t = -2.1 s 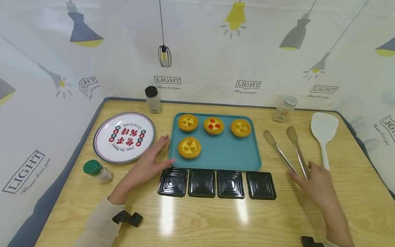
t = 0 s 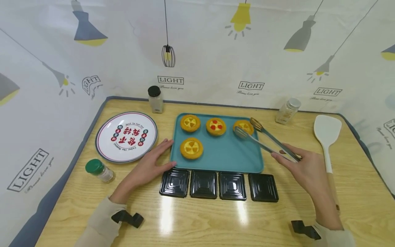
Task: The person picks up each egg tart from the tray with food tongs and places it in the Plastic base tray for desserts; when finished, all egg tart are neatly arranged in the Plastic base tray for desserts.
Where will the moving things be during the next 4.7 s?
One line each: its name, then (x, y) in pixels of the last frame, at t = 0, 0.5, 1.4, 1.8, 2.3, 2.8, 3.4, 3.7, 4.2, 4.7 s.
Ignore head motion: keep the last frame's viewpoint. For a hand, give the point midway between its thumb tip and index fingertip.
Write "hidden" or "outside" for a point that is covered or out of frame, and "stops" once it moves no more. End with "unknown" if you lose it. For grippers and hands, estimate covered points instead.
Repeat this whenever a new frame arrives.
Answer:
metal food tongs: (269, 142) (271, 141) (208, 185) (205, 186) (236, 141) (242, 139) (241, 140) (240, 140) (243, 140) (249, 143)
egg tart with yellow fruit topping: (243, 129) (244, 127) (175, 180) stops
right hand: (274, 149) (277, 149) (224, 189) (220, 190) (244, 149) (248, 143) (247, 144) (246, 145) (247, 143) (254, 148)

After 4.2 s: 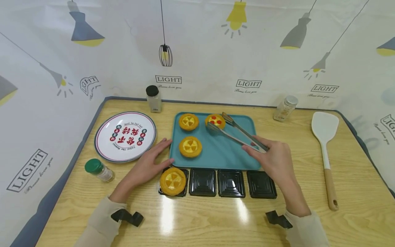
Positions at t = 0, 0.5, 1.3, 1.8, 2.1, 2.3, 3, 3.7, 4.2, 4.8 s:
metal food tongs: (239, 136) (244, 139) (248, 188) (246, 190) (245, 190) (250, 181) (228, 150) (222, 151) (219, 154) (219, 154)
egg tart with red berries: (215, 123) (216, 122) (206, 177) (206, 181) stops
right hand: (245, 141) (252, 146) (260, 190) (258, 193) (259, 192) (262, 184) (238, 154) (229, 153) (227, 156) (227, 156)

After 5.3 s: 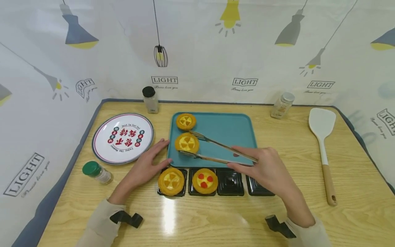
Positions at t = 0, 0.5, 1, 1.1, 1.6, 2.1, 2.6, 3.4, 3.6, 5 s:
metal food tongs: (220, 152) (261, 167) (280, 187) (279, 189) (273, 194) (274, 194) (254, 158) (210, 126) (209, 127) (295, 161)
egg tart with yellow fruit topping: (187, 144) (217, 155) (234, 170) (234, 173) (230, 179) stops
egg tart with yellow fruit topping: (186, 121) (186, 121) (186, 121) (186, 121) (186, 121) (186, 121) (186, 121) (186, 121) (186, 122) (250, 140)
right hand: (229, 156) (270, 172) (289, 191) (287, 193) (281, 196) (281, 196) (264, 163) (217, 132) (217, 133) (303, 167)

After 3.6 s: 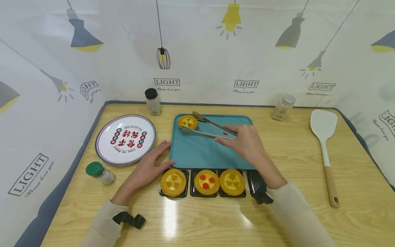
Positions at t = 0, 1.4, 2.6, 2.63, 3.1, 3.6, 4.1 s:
metal food tongs: (211, 128) (296, 162) (310, 199) (311, 196) (296, 145) (293, 146) (287, 148)
egg tart with yellow fruit topping: (188, 123) (251, 141) (263, 181) stops
right hand: (218, 134) (304, 168) (325, 200) (324, 198) (299, 153) (295, 151) (292, 157)

